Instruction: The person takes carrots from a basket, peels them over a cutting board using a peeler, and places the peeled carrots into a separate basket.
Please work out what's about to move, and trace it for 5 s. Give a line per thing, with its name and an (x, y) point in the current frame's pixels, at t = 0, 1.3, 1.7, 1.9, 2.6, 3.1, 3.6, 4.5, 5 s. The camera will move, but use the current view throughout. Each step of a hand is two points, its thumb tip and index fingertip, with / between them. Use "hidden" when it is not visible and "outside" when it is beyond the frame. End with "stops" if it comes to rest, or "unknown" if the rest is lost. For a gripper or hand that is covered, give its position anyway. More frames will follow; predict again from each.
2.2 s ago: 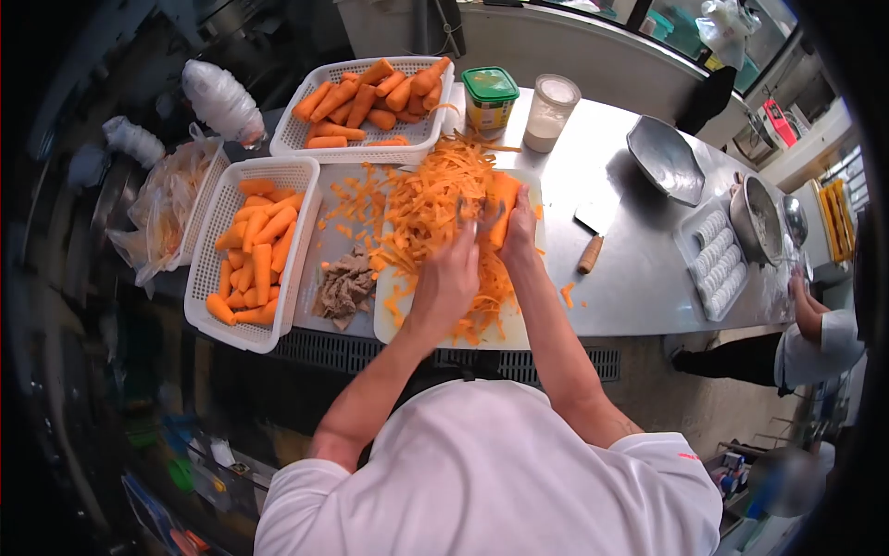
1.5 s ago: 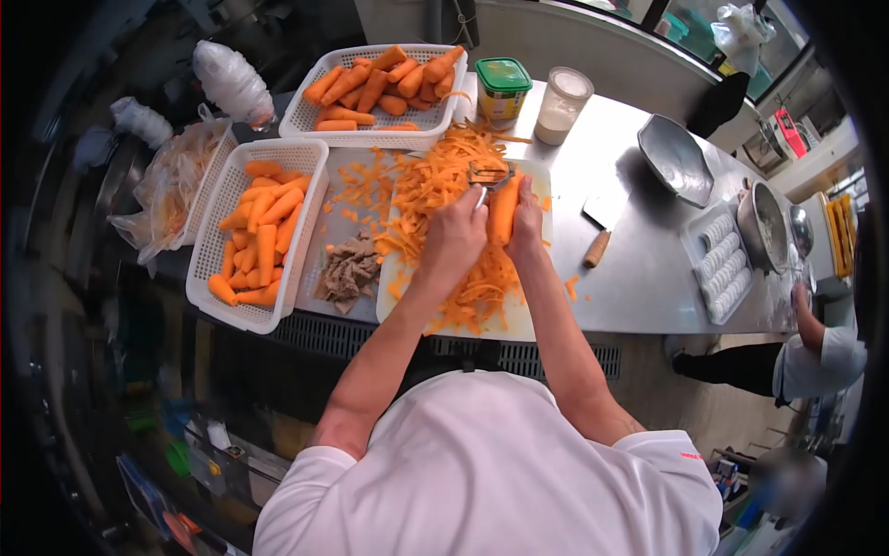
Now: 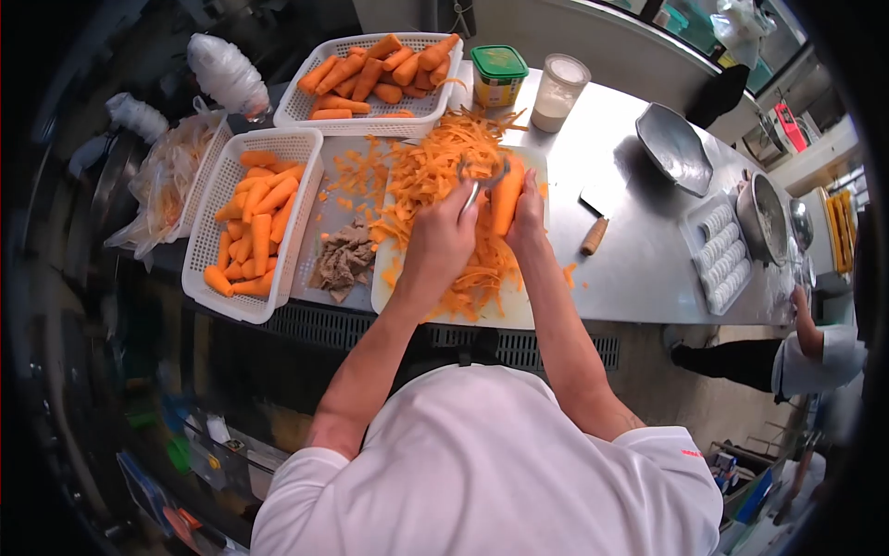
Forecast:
metal peeler: (478, 178) (481, 185) (473, 174) (470, 234) (475, 247) (459, 281) (391, 201) (442, 184) (434, 175)
carrot: (507, 193) (498, 192) (495, 199) (507, 192) (509, 188) (523, 185) (492, 245) (477, 232) (482, 234)
left hand: (476, 208)/(473, 185) (481, 215)/(479, 192) (475, 212)/(471, 190) (467, 258)/(464, 238) (471, 269)/(470, 247) (446, 304)/(452, 279) (357, 151)/(365, 153) (436, 139)/(433, 148) (411, 134)/(405, 145)
right hand: (533, 167)/(503, 164) (525, 167)/(495, 162) (527, 164)/(493, 164) (535, 170)/(504, 170) (540, 162)/(508, 162) (551, 170)/(513, 163) (482, 252)/(480, 235) (478, 258)/(485, 222) (486, 257)/(493, 226)

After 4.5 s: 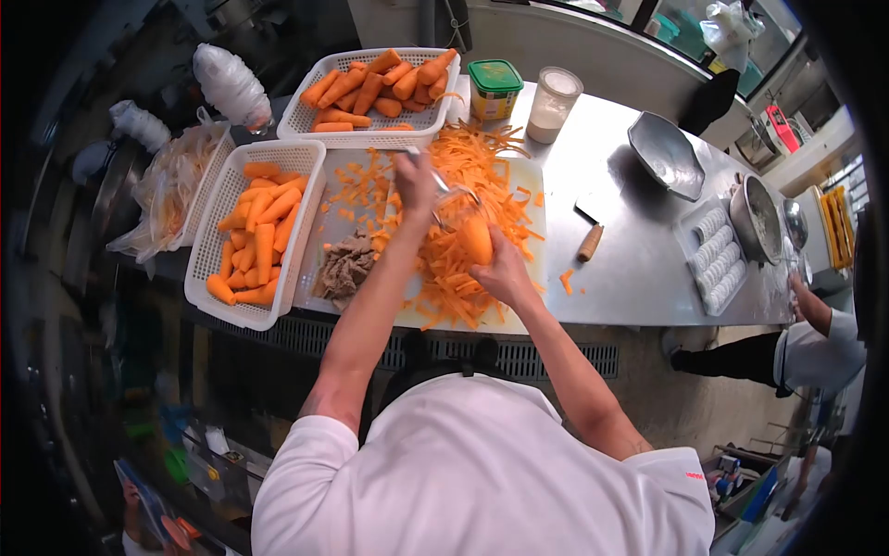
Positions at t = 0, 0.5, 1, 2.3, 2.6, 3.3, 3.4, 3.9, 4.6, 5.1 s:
metal peeler: (443, 193) (434, 185) (439, 192) (442, 195) (429, 188) (356, 278) (348, 290) (347, 281) (356, 251) (428, 214)
carrot: (476, 239) (481, 242) (480, 242) (477, 242) (481, 246) (376, 216) (322, 192) (296, 172) stops
carrot: (393, 128) (393, 128) (393, 128) (393, 128) (393, 128) (393, 128) (393, 128) (379, 131) (460, 73) (486, 191)
left hand: (437, 150)/(434, 159) (413, 145)/(406, 156) (419, 151)/(421, 161) (431, 154)/(427, 165) (417, 150)/(416, 163) (328, 246)/(327, 253) (320, 264)/(321, 268) (325, 281)/(327, 283) (352, 260)/(354, 243) (418, 239)/(426, 212)
right hand: (478, 264)/(485, 229) (486, 263)/(492, 232) (478, 265)/(484, 231) (476, 270)/(487, 226) (484, 270)/(493, 225) (361, 235)/(364, 205) (324, 210)/(331, 174) (390, 129)/(391, 124) (485, 61)/(460, 54) (518, 178)/(494, 173)

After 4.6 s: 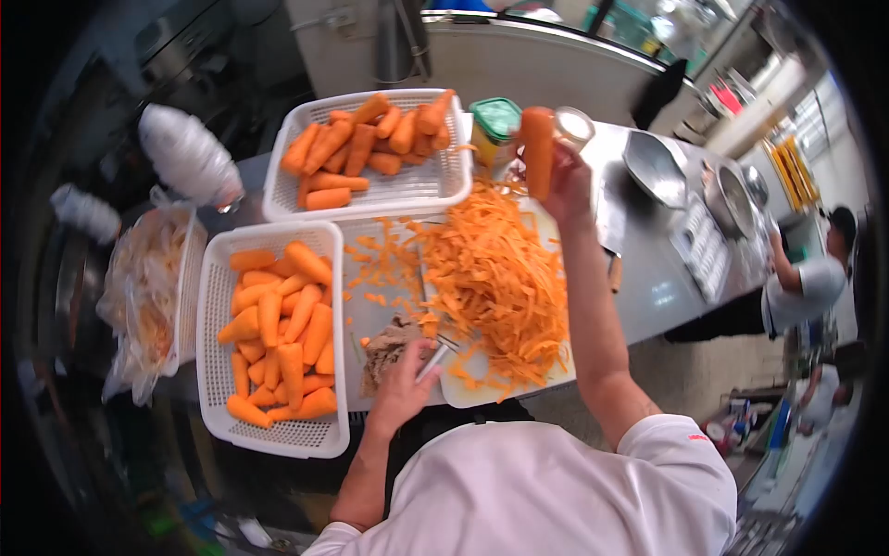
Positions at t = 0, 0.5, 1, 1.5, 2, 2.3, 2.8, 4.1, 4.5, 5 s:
metal peeler: (436, 357) (540, 319) (548, 361) (572, 305) (570, 266) (574, 291) (569, 266) (572, 305) (575, 291) (577, 334)
carrot: (538, 150) (558, 267) (570, 285) (578, 272) (558, 278) (573, 264) (560, 273) (566, 260) (572, 272) (571, 263)
left hand: (437, 369)/(429, 348) (535, 345)/(538, 317) (543, 370)/(545, 342) (574, 334)/(567, 310) (573, 300)/(566, 276) (579, 317)/(568, 291) (570, 300)/(561, 277) (571, 331)/(565, 307) (575, 319)/(570, 295) (575, 343)/(567, 323)
right hand: (564, 137)/(529, 123) (587, 251)/(558, 246) (601, 263)/(574, 255) (598, 247)/(567, 245) (583, 243)/(553, 244) (595, 234)/(565, 236) (580, 235)/(551, 239) (582, 235)/(554, 235) (592, 236)/(564, 240) (591, 234)/(564, 235)

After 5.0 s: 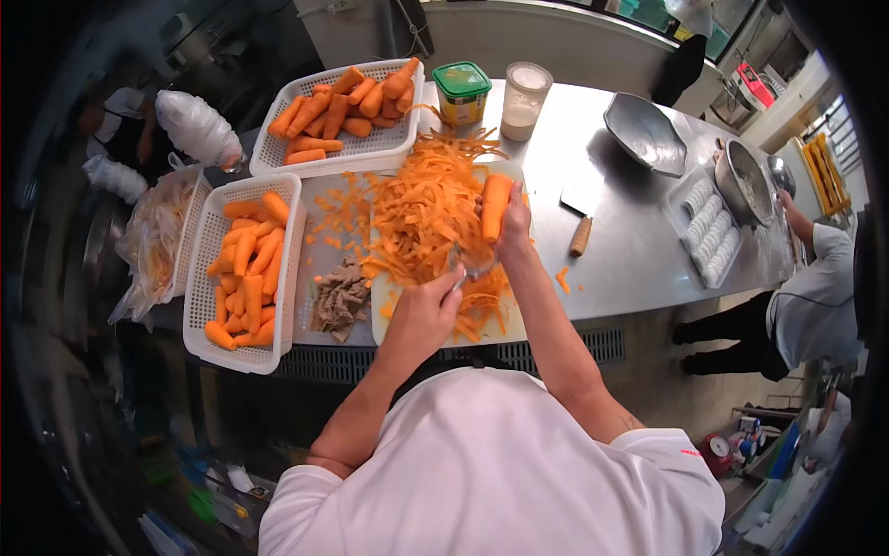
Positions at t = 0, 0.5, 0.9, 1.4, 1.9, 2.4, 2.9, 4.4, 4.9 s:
metal peeler: (465, 268) (454, 236) (457, 237) (448, 195) (411, 258) (421, 210) (447, 213) (425, 198) (426, 200)
carrot: (495, 206) (491, 205) (494, 201) (483, 207) (493, 206) (459, 251) (471, 245) stops
left hand: (457, 277)/(457, 256) (453, 272)/(453, 250) (454, 275)/(454, 252) (451, 225)/(447, 202) (392, 279)/(391, 265) (400, 168)/(408, 177) (432, 163)/(436, 178) (399, 163)/(403, 175) (397, 162)/(401, 174)
right hand: (521, 177)/(491, 178) (517, 176)/(484, 183) (522, 176)/(488, 177) (505, 179)/(473, 179) (499, 193)/(483, 189) (454, 282)/(449, 256) (473, 270)/(476, 238) (479, 271)/(485, 233) (487, 273)/(491, 232)

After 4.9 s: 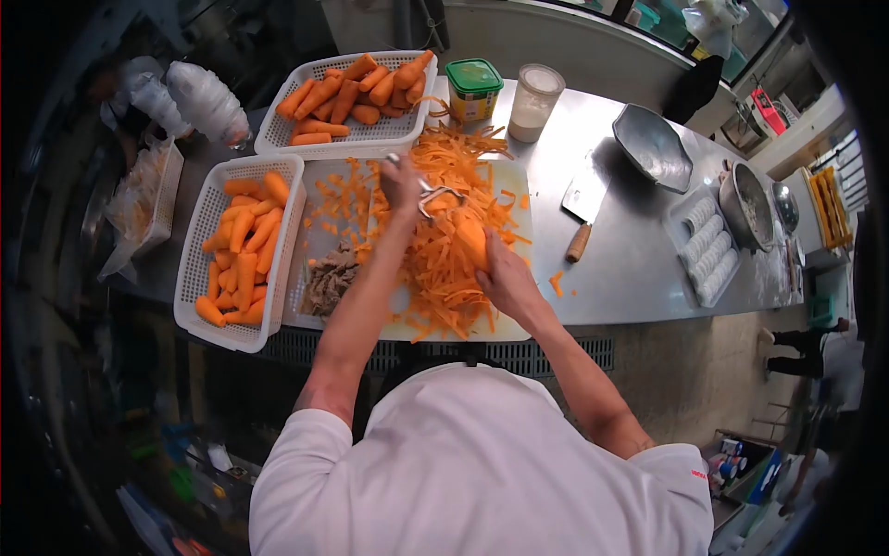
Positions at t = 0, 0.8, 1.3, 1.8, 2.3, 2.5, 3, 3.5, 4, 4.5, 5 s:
metal peeler: (426, 192) (418, 191) (419, 193) (373, 252) (365, 283) (370, 291) (343, 227) (444, 214) (457, 167) (461, 184) (466, 257)
carrot: (472, 242) (469, 243) (465, 241) (397, 212) (255, 207) stops
carrot: (413, 69) (413, 69) (413, 69) (413, 69) (406, 65) (419, 68) (436, 133) (491, 175) (483, 196) (480, 192) (499, 185)
left hand: (401, 151)/(404, 163) (394, 151)/(402, 165) (398, 150)/(404, 163) (342, 221)/(349, 231) (341, 290)/(341, 291) (349, 306)/(346, 303) (345, 248)/(337, 224) (442, 238)/(441, 218) (455, 190)/(449, 169) (465, 215)/(458, 194) (459, 270)/(457, 257)
right hand: (481, 270)/(488, 229) (470, 261)/(482, 227) (474, 261)/(480, 231) (384, 226)/(390, 195) (392, 96)/(387, 70) (408, 78)/(397, 67) (443, 92)/(416, 109) (522, 149)/(490, 152) (508, 161)/(480, 166) (508, 163)/(478, 161) (522, 160)/(495, 161)

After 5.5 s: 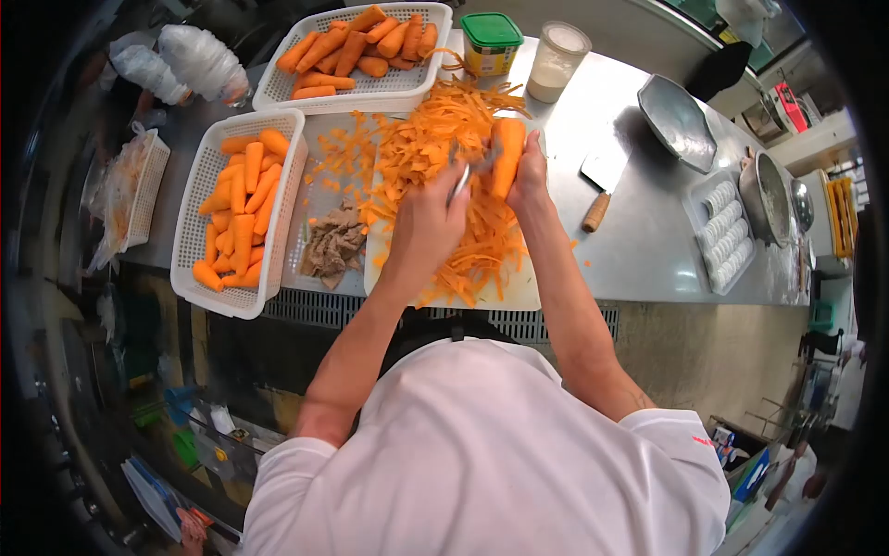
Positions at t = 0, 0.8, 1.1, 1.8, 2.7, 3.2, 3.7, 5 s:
metal peeler: (468, 167) (475, 137) (475, 184) (483, 233) (472, 166) (478, 139) (482, 178) (436, 158)
carrot: (506, 156) (503, 160) (516, 157) (517, 160) (511, 158) (503, 167) (508, 157) (481, 219)
left hand: (469, 191)/(468, 170) (478, 166)/(475, 145) (476, 225)/(476, 199) (475, 235)/(474, 210) (474, 197)/(468, 176) (478, 171)/(472, 143) (479, 207)/(473, 180) (423, 109)/(428, 119)
right hand: (533, 129)/(499, 126) (535, 132)/(495, 125) (546, 135)/(511, 132) (549, 141)/(511, 133) (547, 137)/(506, 131) (532, 131)/(494, 132) (542, 133)/(502, 131) (463, 248)/(462, 213)

